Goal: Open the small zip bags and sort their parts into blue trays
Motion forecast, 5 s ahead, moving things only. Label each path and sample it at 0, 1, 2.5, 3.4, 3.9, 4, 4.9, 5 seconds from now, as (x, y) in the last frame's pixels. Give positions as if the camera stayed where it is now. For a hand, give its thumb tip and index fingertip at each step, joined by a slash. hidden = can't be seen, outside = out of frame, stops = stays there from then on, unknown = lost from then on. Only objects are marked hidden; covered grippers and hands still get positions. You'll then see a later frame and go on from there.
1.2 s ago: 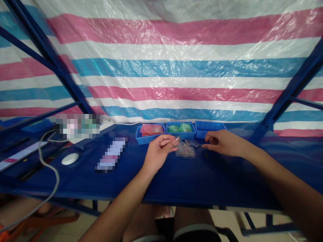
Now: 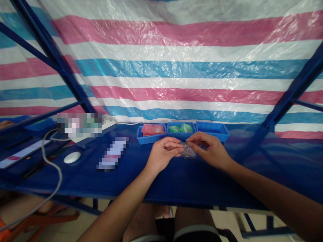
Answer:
small clear zip bag: (184, 145) (182, 146) (168, 143) (157, 147) (151, 149) stops
pile of clear zip bags: (188, 152) (188, 152) (188, 152) (176, 154) (180, 158) (180, 158) (172, 153) (172, 153)
blue plastic tray: (181, 133) (181, 133) (181, 133) (181, 133) (181, 132) (182, 131) (194, 137) (197, 138)
bunch of green zip bags: (181, 128) (181, 128) (181, 128) (181, 128) (180, 127) (181, 126) (193, 133) (196, 134)
left hand: (185, 150)/(180, 143) (186, 151)/(180, 142) (169, 143)/(168, 136) (166, 143)/(167, 144) (188, 161)/(191, 156) (186, 160)/(190, 156) (181, 150)/(184, 147) (184, 153)/(186, 149)
right hand: (190, 145)/(188, 143) (189, 147)/(185, 146) (189, 149)/(186, 143) (183, 149)/(177, 138) (192, 134)/(190, 133) (193, 133)/(191, 132) (207, 139)/(206, 117) (211, 138)/(208, 118)

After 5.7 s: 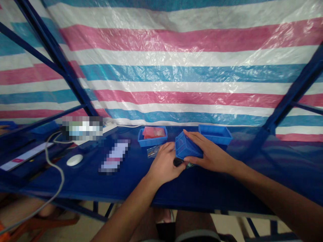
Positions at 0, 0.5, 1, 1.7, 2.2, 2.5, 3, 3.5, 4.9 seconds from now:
blue plastic tray: (188, 147) (214, 134) (201, 124) (184, 135) stops
bunch of green zip bags: (189, 164) (197, 155) stops
bunch of red zip bags: (154, 132) (154, 132) (154, 132) (154, 132) (159, 132) (160, 133) (160, 133) (160, 134) (159, 159)
left hand: (185, 163)/(185, 157) (184, 160)/(177, 147) (193, 144)/(197, 135) (180, 139)/(188, 136) (160, 129)/(149, 125) (164, 132)/(149, 119) (163, 133)/(149, 118) (163, 130)/(154, 113) (160, 139)/(160, 132)
right hand: (187, 161)/(184, 132) (210, 137)/(213, 113) (198, 136)/(216, 106) (209, 138)/(202, 134) (208, 139)/(202, 134) (207, 140)/(202, 135) (207, 140)/(201, 135) (206, 141)/(201, 135) (206, 139)/(199, 134)

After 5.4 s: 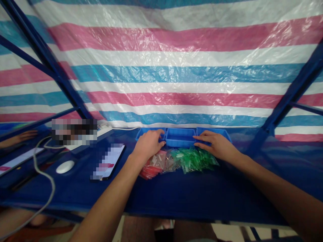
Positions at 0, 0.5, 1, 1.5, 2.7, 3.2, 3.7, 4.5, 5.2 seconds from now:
blue plastic tray: (150, 133) (143, 137) (147, 137) (144, 142) stops
bunch of green zip bags: (195, 159) (195, 159) (195, 159) (187, 163) (192, 167) stops
bunch of red zip bags: (153, 165) (153, 165) (153, 165) (154, 163) (160, 169) stops
small green zip bag: hidden hidden hidden hidden (211, 141) (188, 139) (191, 140) (188, 136) (187, 136)
left hand: (165, 143)/(165, 135) (166, 138)/(167, 140) (160, 147)/(157, 138) (171, 165)/(167, 153) (187, 139)/(189, 131) (184, 140)/(186, 136) (186, 143)/(190, 134) (187, 141)/(186, 137) (188, 141)/(187, 136)
right hand: (197, 144)/(192, 138) (196, 140)/(190, 138) (190, 147)/(185, 137) (183, 163)/(174, 152) (210, 139)/(202, 135) (189, 143)/(185, 137) (192, 144)/(190, 138) (197, 142)/(188, 138) (189, 145)/(192, 134)

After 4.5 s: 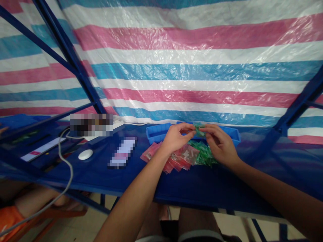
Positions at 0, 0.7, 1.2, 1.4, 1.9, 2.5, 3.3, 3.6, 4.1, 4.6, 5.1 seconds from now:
small green zip bag: (199, 130) (198, 130) (199, 133) (199, 126) (187, 122) hidden hidden hidden hidden hidden hidden
small red zip bag: hidden hidden hidden hidden (190, 155) (189, 153) (195, 130) (195, 127) (201, 129) (197, 129) (204, 125)
left hand: (197, 134)/(196, 131) (199, 134)/(198, 130) (196, 129)/(200, 128) (195, 133)/(195, 129) (183, 125)/(188, 121) (183, 130)/(186, 129) (195, 130)/(194, 124) (196, 134)/(195, 127) (201, 135)/(200, 131) (195, 128)/(195, 128) (195, 130)/(193, 121)
right hand: (208, 135)/(199, 131) (200, 138)/(202, 128) (203, 137)/(202, 135) (205, 135)/(201, 134) (202, 136)/(199, 133) (189, 161)/(187, 147) (200, 135)/(200, 130) (201, 134)/(201, 134) (204, 133)/(206, 132) (206, 130)/(209, 123) (208, 128)/(211, 127)

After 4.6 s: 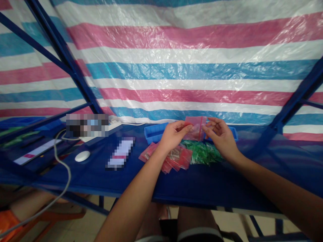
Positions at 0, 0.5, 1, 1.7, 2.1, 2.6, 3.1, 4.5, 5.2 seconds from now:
small red zip bag: (195, 128) (202, 124) (197, 129) (201, 127) (197, 128) (202, 124) (197, 128) (165, 121) (164, 130)
left hand: (193, 127)/(193, 127) (193, 129)/(191, 120) (194, 130)/(195, 129) (201, 136)/(201, 129) (193, 127)/(194, 127) (200, 135)/(199, 130) (192, 129)/(193, 131) (159, 121)/(155, 113) (158, 129)/(159, 125)
right hand: (204, 129)/(207, 122) (206, 127)/(208, 127) (204, 129)/(204, 128) (204, 129)/(200, 130) (203, 130)/(206, 121) (205, 128)/(204, 127) (206, 127)/(210, 119) (202, 129)/(202, 133) (196, 137)/(197, 139)

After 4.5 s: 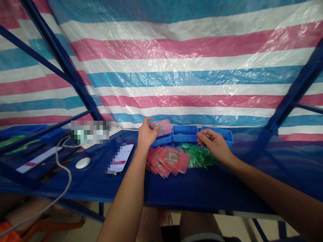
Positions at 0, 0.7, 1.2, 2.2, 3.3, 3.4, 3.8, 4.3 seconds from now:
small red zip bag: (163, 128) (162, 136) (156, 139) stops
small green zip bag: hidden hidden (194, 154) (188, 142) (194, 140) (195, 141) (191, 135) (193, 141)
left hand: (158, 127)/(154, 119) (157, 134)/(157, 131) (162, 128)/(163, 130) (187, 140)/(188, 137) (194, 144)/(200, 139) (193, 143)/(199, 138) (193, 138)/(191, 126) (193, 144)/(197, 140)
right hand: (198, 134)/(199, 137) (193, 142)/(194, 143) (189, 158)/(184, 153) (193, 143)/(191, 138) (197, 138)/(197, 133) (197, 137)/(196, 135) (196, 139)/(196, 137) (199, 134)/(196, 137)

